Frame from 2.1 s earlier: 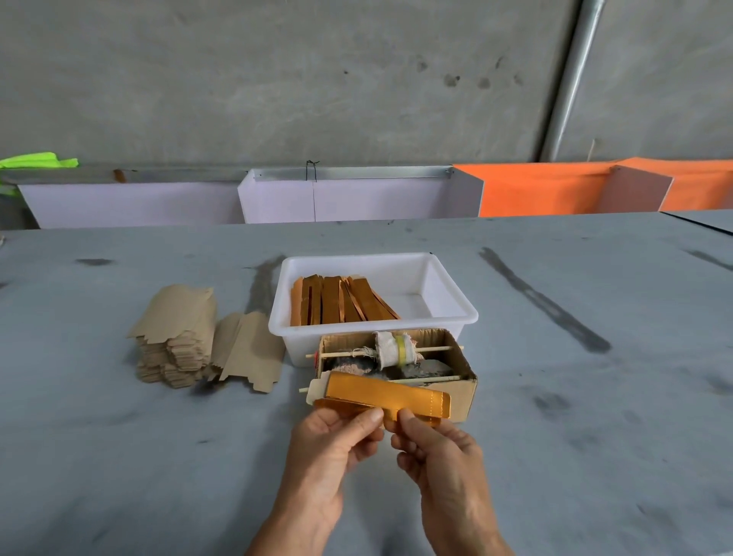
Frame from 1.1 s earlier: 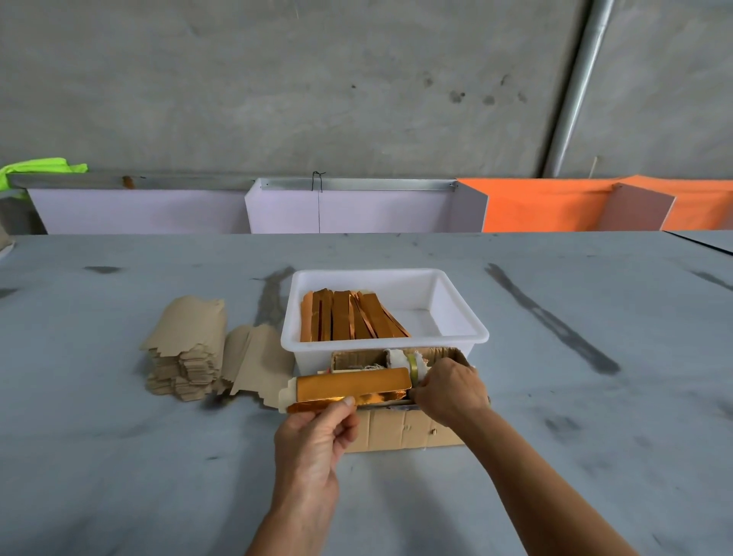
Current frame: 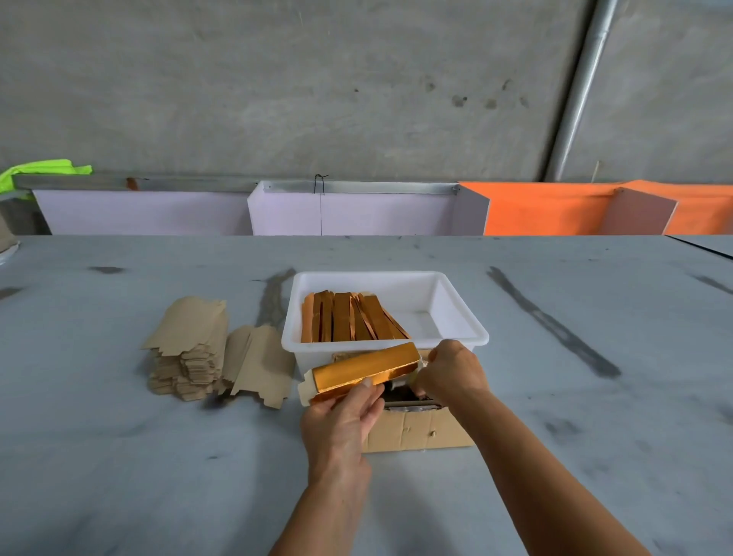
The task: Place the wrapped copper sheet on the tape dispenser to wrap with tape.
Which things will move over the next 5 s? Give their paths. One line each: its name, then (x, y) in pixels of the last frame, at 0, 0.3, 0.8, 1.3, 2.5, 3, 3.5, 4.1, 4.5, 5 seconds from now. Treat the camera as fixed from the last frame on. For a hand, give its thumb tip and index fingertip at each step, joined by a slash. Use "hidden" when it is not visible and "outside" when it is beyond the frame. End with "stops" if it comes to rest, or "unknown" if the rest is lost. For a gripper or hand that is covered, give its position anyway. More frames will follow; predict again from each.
copper foil paper sheet: (362, 371) (371, 373) (370, 374) (368, 378) (389, 389) (387, 392) (389, 396) (386, 401) (371, 417) (381, 403)
left hand: (368, 377)/(355, 373) (380, 378)/(364, 370) (380, 382)/(366, 373) (378, 386)/(364, 376) (394, 397)/(396, 382) (391, 401)/(393, 386) (397, 408)/(396, 388) (395, 407)/(395, 389) (390, 413)/(373, 400) (391, 397)/(364, 381)
right hand: (418, 382)/(428, 366) (424, 381)/(428, 370) (416, 409)/(434, 396) (414, 418)/(426, 416) (400, 412)/(407, 401) (398, 416)/(403, 406) (399, 415)/(399, 402) (401, 422)/(397, 410) (391, 444)/(398, 401) (395, 433)/(412, 414)

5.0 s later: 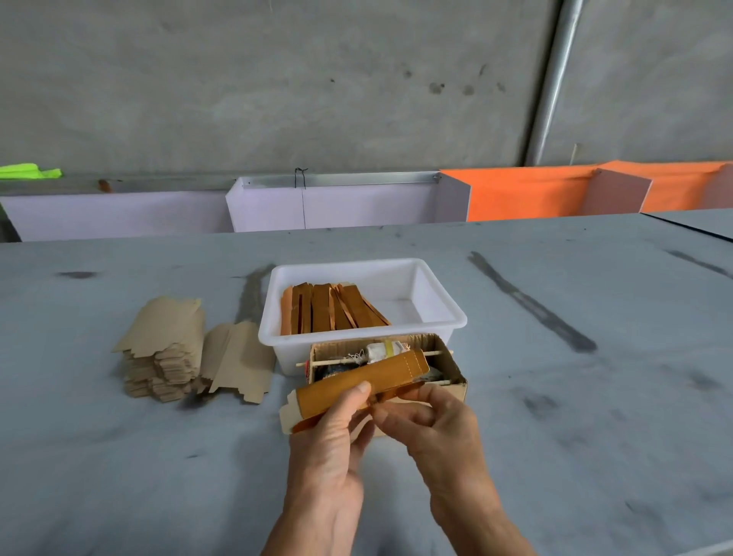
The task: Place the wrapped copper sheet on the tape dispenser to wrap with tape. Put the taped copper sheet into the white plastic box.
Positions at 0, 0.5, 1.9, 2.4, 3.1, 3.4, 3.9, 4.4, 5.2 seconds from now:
copper foil paper sheet: (356, 389) (365, 400) (386, 386) (371, 321) (341, 301) stops
copper foil paper sheet: (243, 361) (243, 361) (243, 361) (243, 361) (243, 361) (243, 361) (244, 352) (218, 370) (372, 434)
left hand: (364, 381)/(339, 368) (373, 400)/(355, 397) (361, 392)/(350, 390) (332, 348)/(337, 344) (295, 308)/(305, 297) (224, 345)/(228, 323) (176, 384)/(189, 358) (194, 374)/(187, 337) (331, 437)/(336, 453)
right hand: (368, 416)/(385, 396) (370, 418)/(382, 400) (388, 388)/(404, 389) (361, 332)/(365, 329) (347, 302)/(345, 303) (245, 327)/(247, 336) (242, 386)/(240, 382) (246, 409)/(233, 404) (417, 441)/(415, 437)

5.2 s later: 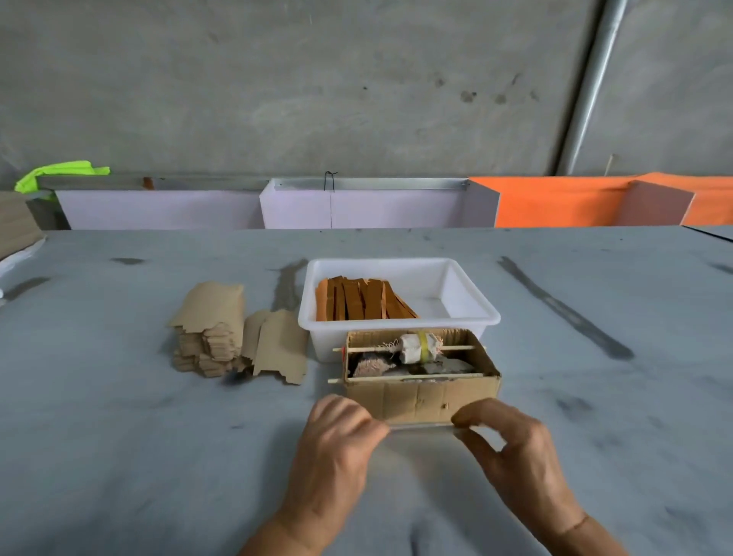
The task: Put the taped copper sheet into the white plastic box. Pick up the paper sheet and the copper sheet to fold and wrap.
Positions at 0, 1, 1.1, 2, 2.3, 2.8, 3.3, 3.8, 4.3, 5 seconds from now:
copper foil paper sheet: (412, 426) (427, 480) (427, 480) (432, 481) (429, 484) (424, 480) (424, 484) (426, 487) stops
left hand: (374, 424)/(378, 441) (406, 486)/(396, 490) (405, 483)/(394, 491) (408, 530)/(404, 551) (380, 520)/(389, 541) (405, 462)/(394, 438) (410, 455)/(397, 440) (414, 460)/(412, 449) (392, 445)/(408, 448) (389, 545)/(390, 527)
right hand: (457, 437)/(456, 432) (453, 491)/(453, 494) (457, 487)/(456, 493) (437, 534)/(431, 553) (458, 549)/(455, 543) (446, 454)/(442, 438) (440, 468)/(441, 443) (441, 468)/(434, 441) (444, 444)/(431, 445) (464, 479)/(464, 499)

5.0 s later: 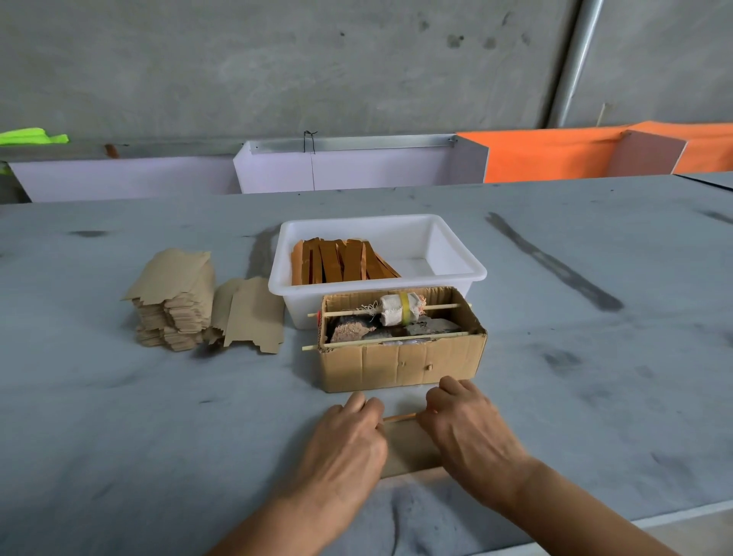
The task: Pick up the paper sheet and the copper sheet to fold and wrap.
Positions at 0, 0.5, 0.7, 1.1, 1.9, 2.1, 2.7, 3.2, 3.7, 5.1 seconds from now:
copper foil paper sheet: (405, 445) (403, 448) (401, 441) (403, 432) (411, 400) (410, 399) (410, 373) (401, 368) (398, 366) (397, 373)
left hand: (367, 500)/(366, 484) (368, 428)/(381, 422) (350, 453)/(386, 426) (387, 480)/(384, 433) (368, 412)/(364, 406) (384, 406)/(379, 414) (381, 383)/(384, 388) (374, 373)/(376, 383) (374, 382)/(374, 388) (396, 387)/(393, 388)
right hand: (444, 431)/(443, 451) (454, 448)/(429, 442) (450, 442)/(431, 430) (455, 446)/(448, 442) (451, 409)/(445, 423) (447, 409)/(439, 420) (441, 387)/(438, 399) (446, 371)/(442, 384) (440, 372)/(442, 383) (412, 386)/(415, 383)

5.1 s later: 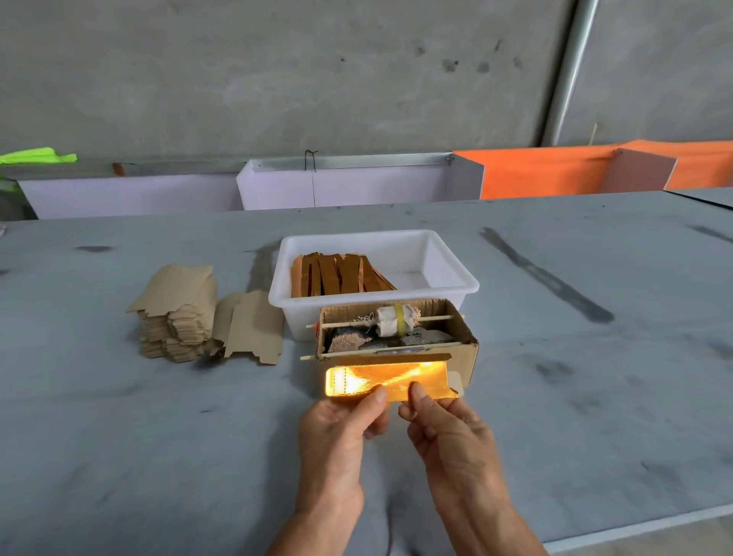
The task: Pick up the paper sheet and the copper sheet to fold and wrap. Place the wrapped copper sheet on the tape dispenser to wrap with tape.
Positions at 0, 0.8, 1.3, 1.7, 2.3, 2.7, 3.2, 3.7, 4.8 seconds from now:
copper foil paper sheet: (391, 379) (415, 392) (404, 402) (399, 399) (405, 389) (408, 402) (407, 390) (386, 383) (377, 391)
left hand: (389, 393)/(386, 393) (380, 444)/(403, 400) (397, 415)/(390, 401) (390, 419)/(386, 386) (407, 435)/(402, 399) (389, 430)/(398, 403) (377, 396)/(355, 375) (368, 386)/(372, 393) (367, 399)/(364, 392)
right hand: (405, 392)/(408, 389) (439, 386)/(420, 386) (421, 406)/(407, 401) (402, 427)/(392, 414) (404, 407)/(402, 419) (422, 402)/(437, 418) (434, 394)/(441, 405) (422, 393)/(413, 403) (406, 335)/(419, 322)

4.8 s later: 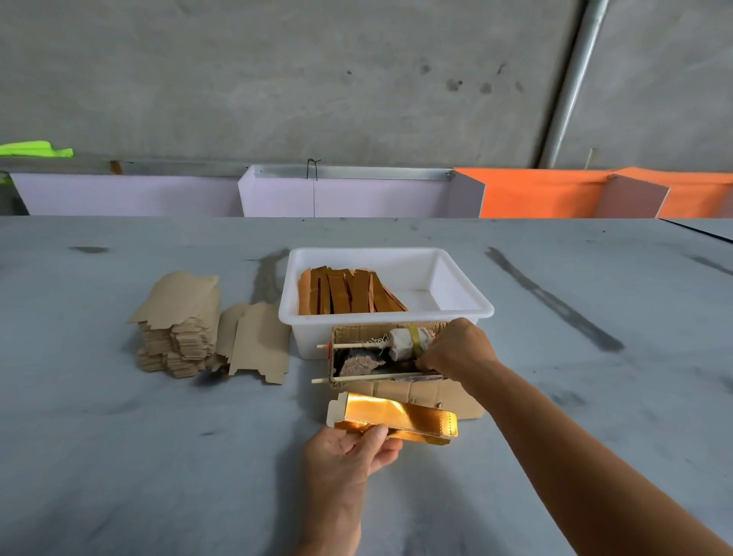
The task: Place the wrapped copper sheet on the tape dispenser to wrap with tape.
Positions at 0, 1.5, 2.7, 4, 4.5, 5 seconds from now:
copper foil paper sheet: (394, 418) (388, 410) (376, 418) (374, 437) (370, 434) (372, 425)
left hand: (383, 427)/(380, 419) (386, 418)/(380, 414) (378, 423)/(377, 412) (395, 431)/(386, 429) (377, 420)/(357, 420) (379, 414)/(364, 405)
right hand: (421, 357)/(435, 344) (432, 399)/(433, 401) (393, 428)/(391, 422) (392, 454)/(388, 438) (382, 455)/(414, 425) (375, 459)/(391, 449)

